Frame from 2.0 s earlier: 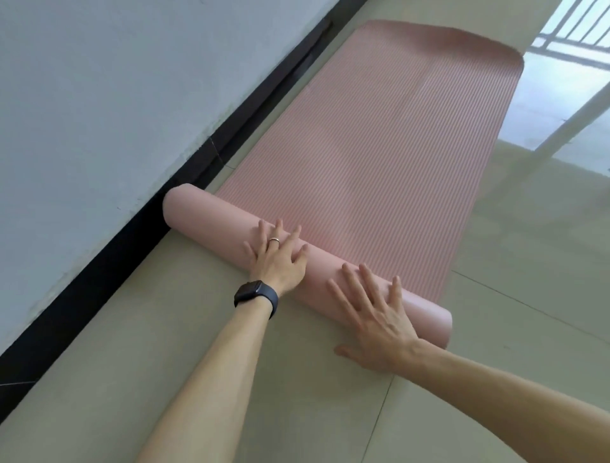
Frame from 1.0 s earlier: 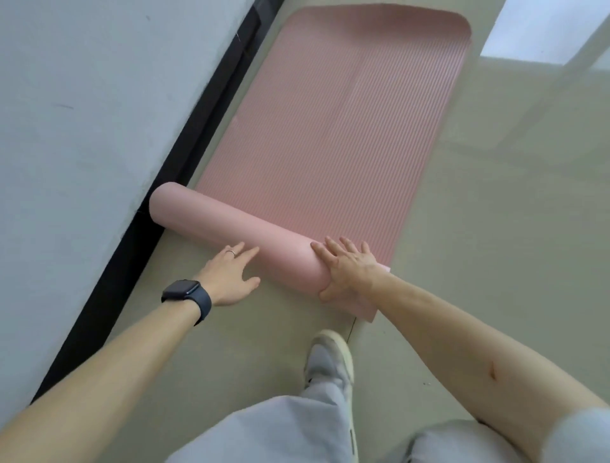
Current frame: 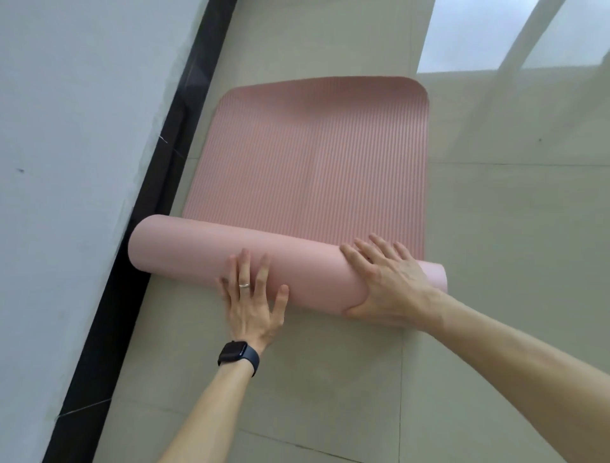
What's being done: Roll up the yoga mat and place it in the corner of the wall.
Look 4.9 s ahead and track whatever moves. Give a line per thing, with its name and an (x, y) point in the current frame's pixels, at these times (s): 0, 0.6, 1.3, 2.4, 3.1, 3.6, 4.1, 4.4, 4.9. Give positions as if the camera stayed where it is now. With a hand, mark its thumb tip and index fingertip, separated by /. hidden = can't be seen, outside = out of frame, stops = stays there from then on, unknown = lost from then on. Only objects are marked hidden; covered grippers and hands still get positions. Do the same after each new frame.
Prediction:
pink yoga mat: (295, 210) (302, 177) (314, 125) (333, 118) outside outside (41, 51) (43, 33) outside
left hand: (281, 286)/(265, 255) (298, 191)/(293, 194) (314, 113)/(299, 104) (313, 95)/(300, 117) (161, 78)/outside unknown
right hand: (344, 312)/(344, 242) (397, 276)/(369, 218) (342, 176)/(342, 124) (344, 122)/(350, 110) (138, 13)/outside unknown

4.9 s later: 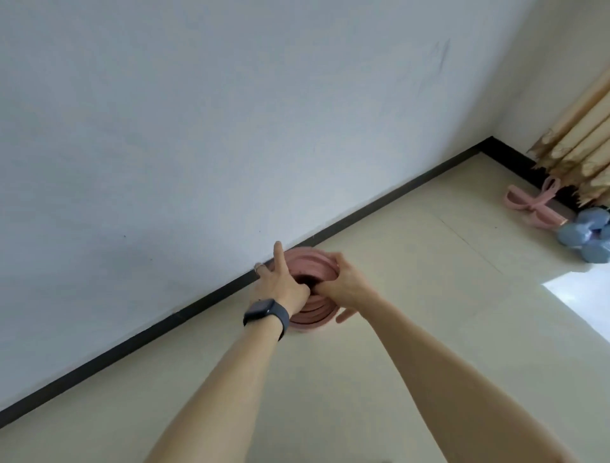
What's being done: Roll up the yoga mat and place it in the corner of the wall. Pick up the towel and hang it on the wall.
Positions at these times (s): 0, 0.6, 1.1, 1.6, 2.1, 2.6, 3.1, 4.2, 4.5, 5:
pink yoga mat: (311, 286) outside outside outside outside (591, 46) (574, 39) outside outside hidden
left hand: (296, 288)/(279, 246) outside/(525, 449) outside outside outside outside outside outside outside unknown
right hand: (315, 289)/(322, 259) outside outside outside outside (598, 47)/(600, 53) (583, 39)/(584, 43) outside outside unknown

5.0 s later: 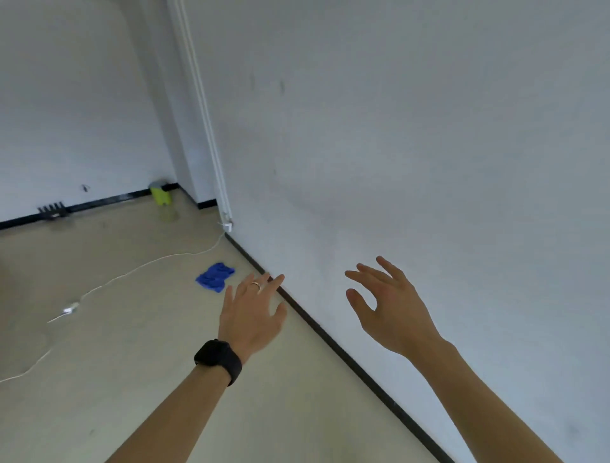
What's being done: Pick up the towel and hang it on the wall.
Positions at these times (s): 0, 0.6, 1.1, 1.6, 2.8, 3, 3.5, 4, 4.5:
left hand: (284, 299)/(281, 270) (55, 226)/(50, 203) outside outside (114, 193)/(118, 190) (133, 199)/(139, 197) (166, 217)/(172, 218) (181, 253)/(187, 254) (194, 275)/(196, 276)
right hand: (351, 287)/(346, 268) (124, 219)/(120, 209) (74, 174)/(71, 168) (46, 167)/(53, 167) (135, 190)/(140, 192) (148, 199)/(154, 200) (175, 222)/(181, 225) (187, 260)/(193, 263) (195, 284)/(200, 284)

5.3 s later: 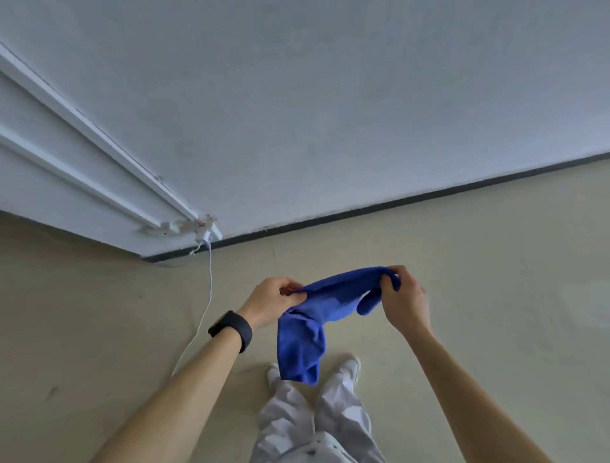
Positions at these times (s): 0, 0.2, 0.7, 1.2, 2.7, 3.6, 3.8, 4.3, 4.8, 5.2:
blue towel: (322, 307) (346, 275) (409, 304) outside outside hidden outside outside outside outside
left hand: (306, 295)/(307, 294) (327, 274)/(336, 276) (545, 266)/(569, 281) outside unknown
right hand: (388, 277)/(380, 273) (436, 267)/(426, 262) (519, 320)/(579, 235) unknown

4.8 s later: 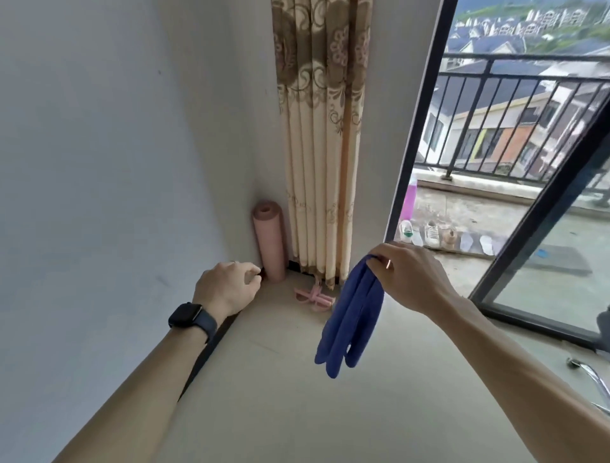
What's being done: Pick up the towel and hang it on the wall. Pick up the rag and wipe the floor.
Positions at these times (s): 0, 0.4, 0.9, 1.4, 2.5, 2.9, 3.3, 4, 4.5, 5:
blue towel: (352, 318) (319, 227) (238, 164) (175, 108) (200, 36) (223, 35) (218, 57) (214, 48) hidden hidden
left hand: (257, 274)/(260, 268) (228, 214)/(228, 215) (183, 143)/(182, 143) (143, 47)/(144, 51) outside outside (207, 25)/(201, 7) (212, 141)/(204, 134) (225, 240)/(210, 241) (502, 407)/(496, 437)
right hand: (374, 256)/(368, 261) (305, 178)/(302, 184) (224, 118)/(221, 124) (155, 44)/(153, 45) outside outside (215, 19)/(213, 5) (231, 133)/(223, 131) (228, 199)/(218, 204) (413, 350)/(414, 374)

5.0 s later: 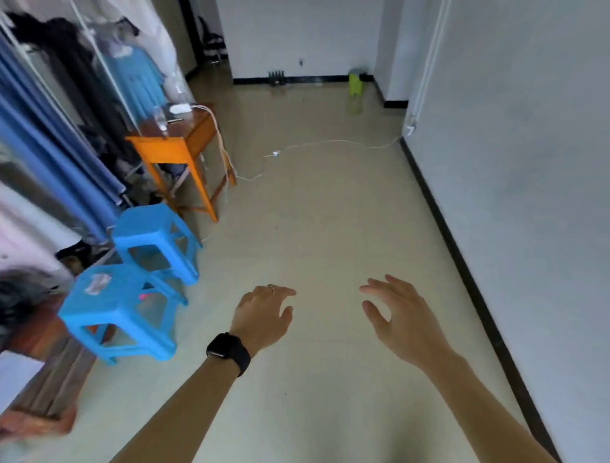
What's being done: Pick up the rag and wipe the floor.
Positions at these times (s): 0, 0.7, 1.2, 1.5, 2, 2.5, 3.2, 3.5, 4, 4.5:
small grayish-pink rag: (98, 284) (98, 284) (98, 284) (98, 284) (98, 284) (94, 287) (108, 302) (162, 269) (265, 271) (348, 239)
left hand: (289, 304)/(295, 287) (48, 364)/(47, 352) outside outside outside (59, 305)/(58, 294) (73, 298)/(81, 291) (131, 259)/(144, 253) (255, 234)/(272, 230) (343, 193)/(359, 193)
right hand: (367, 302)/(360, 288) (130, 287)/(124, 283) (16, 314)/(11, 310) (9, 305)/(7, 302) (28, 285)/(30, 282) (80, 293)/(82, 282) (97, 295)/(102, 297) (146, 258)/(152, 260) (254, 259)/(255, 256) (341, 227)/(345, 222)

